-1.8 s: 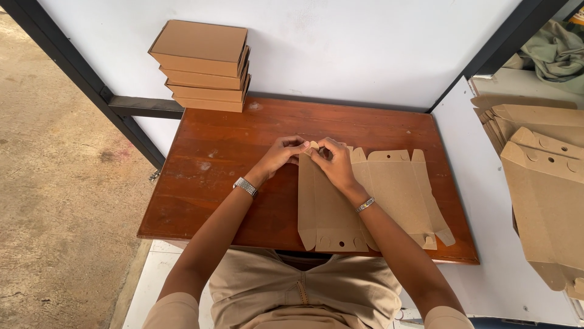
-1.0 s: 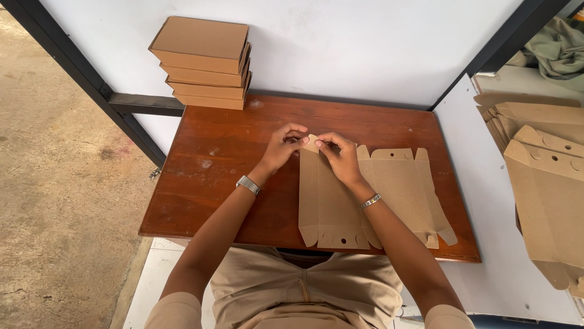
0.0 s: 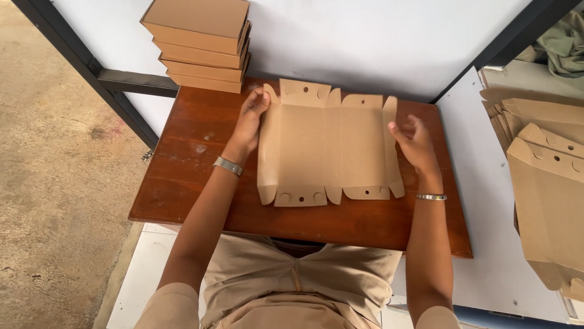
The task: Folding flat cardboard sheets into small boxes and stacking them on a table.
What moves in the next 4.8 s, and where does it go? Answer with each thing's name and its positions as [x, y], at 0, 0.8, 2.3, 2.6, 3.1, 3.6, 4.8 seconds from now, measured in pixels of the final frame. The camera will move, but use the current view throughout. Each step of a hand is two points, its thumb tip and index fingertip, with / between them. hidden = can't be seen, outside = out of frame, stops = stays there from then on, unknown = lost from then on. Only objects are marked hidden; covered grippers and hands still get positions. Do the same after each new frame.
flat brown die-cut cardboard box blank: [330, 146] [331, 184] [370, 139] [367, 184] [369, 184] [343, 190] [324, 143]
left hand: [267, 90]/[270, 92] [267, 127]/[269, 112] [283, 111]/[300, 115] [290, 137]/[308, 116] [297, 128]/[308, 127] [308, 126]/[318, 125] [307, 145]/[303, 129]
right hand: [386, 121]/[406, 115] [427, 160]/[420, 158] [446, 174]/[443, 159] [443, 180]/[440, 173] [480, 175]/[454, 175] [431, 177]/[414, 182] [388, 138]/[396, 128]

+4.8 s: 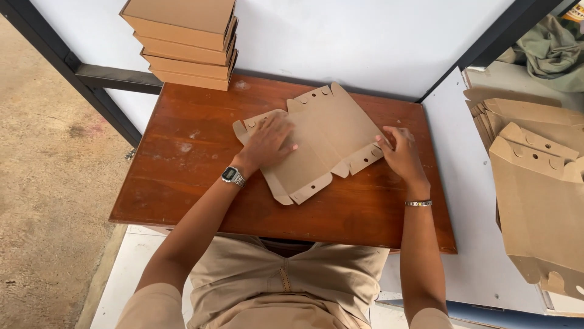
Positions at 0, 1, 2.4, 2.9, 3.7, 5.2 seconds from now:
flat brown die-cut cardboard box blank: [312, 143] [282, 143] stops
left hand: [295, 145]/[291, 128] [317, 160]/[320, 150] [328, 175]/[328, 150] stops
right hand: [375, 137]/[383, 128] [353, 138]/[348, 132] [344, 125]/[345, 127] [345, 122]/[344, 122] [342, 148]/[342, 148] [342, 162]/[341, 163]

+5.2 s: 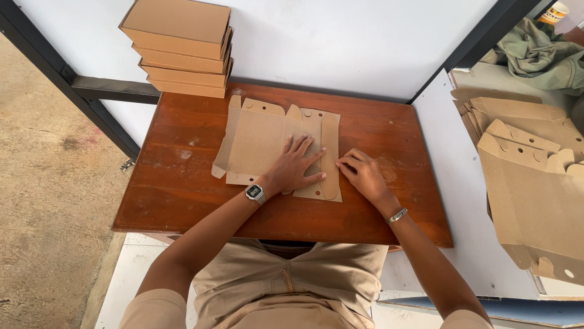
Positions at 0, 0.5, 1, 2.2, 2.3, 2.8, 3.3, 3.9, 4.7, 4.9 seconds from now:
flat brown die-cut cardboard box blank: [280, 148] [280, 148] [280, 149] [280, 148] [281, 147] [291, 152] [303, 148] [309, 157] [302, 155] [293, 151]
left hand: [325, 176]/[325, 151] [325, 176]/[325, 152] [325, 175]/[325, 151] [319, 161]/[319, 140] [304, 146]/[303, 129] [298, 160]/[291, 134] [307, 169]/[297, 134] [313, 146]/[315, 146] [301, 150]/[297, 124] [291, 145]/[300, 131]
right hand: [339, 162]/[338, 163] [339, 136]/[338, 136] [340, 126]/[339, 126] [341, 160]/[343, 166] [347, 143]/[354, 159] [335, 148]/[346, 141] [342, 146]/[356, 120] [344, 141]/[343, 122] [326, 153]/[318, 147] [322, 159]/[316, 150]

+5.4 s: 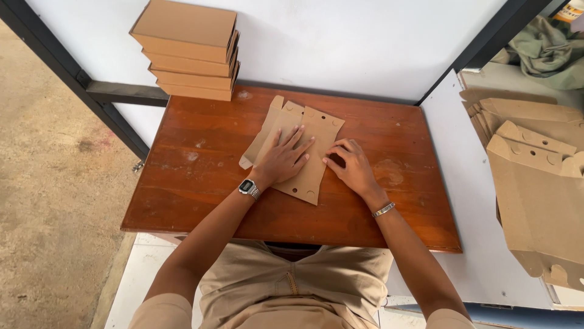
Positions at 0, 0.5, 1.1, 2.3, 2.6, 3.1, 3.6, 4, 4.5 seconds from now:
right hand: [326, 158]/[327, 153] [334, 140]/[334, 141] [337, 129]/[338, 130] [323, 174]/[324, 176] [320, 181]/[321, 183] [330, 155]/[330, 156] [336, 133]/[337, 133] [334, 141]/[334, 141] [325, 170]/[325, 171]

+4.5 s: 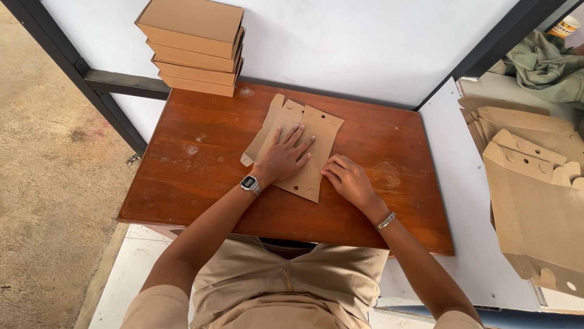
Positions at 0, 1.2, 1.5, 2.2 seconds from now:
flat brown die-cut cardboard box blank: [294, 148] [317, 150] [314, 146] [299, 144]
left hand: [310, 154]/[313, 141] [333, 167]/[328, 139] [317, 136]/[306, 127] [292, 124]/[288, 128]
right hand: [325, 170]/[324, 171] [375, 133]/[351, 135] [377, 129]/[349, 134] [320, 160]/[334, 135]

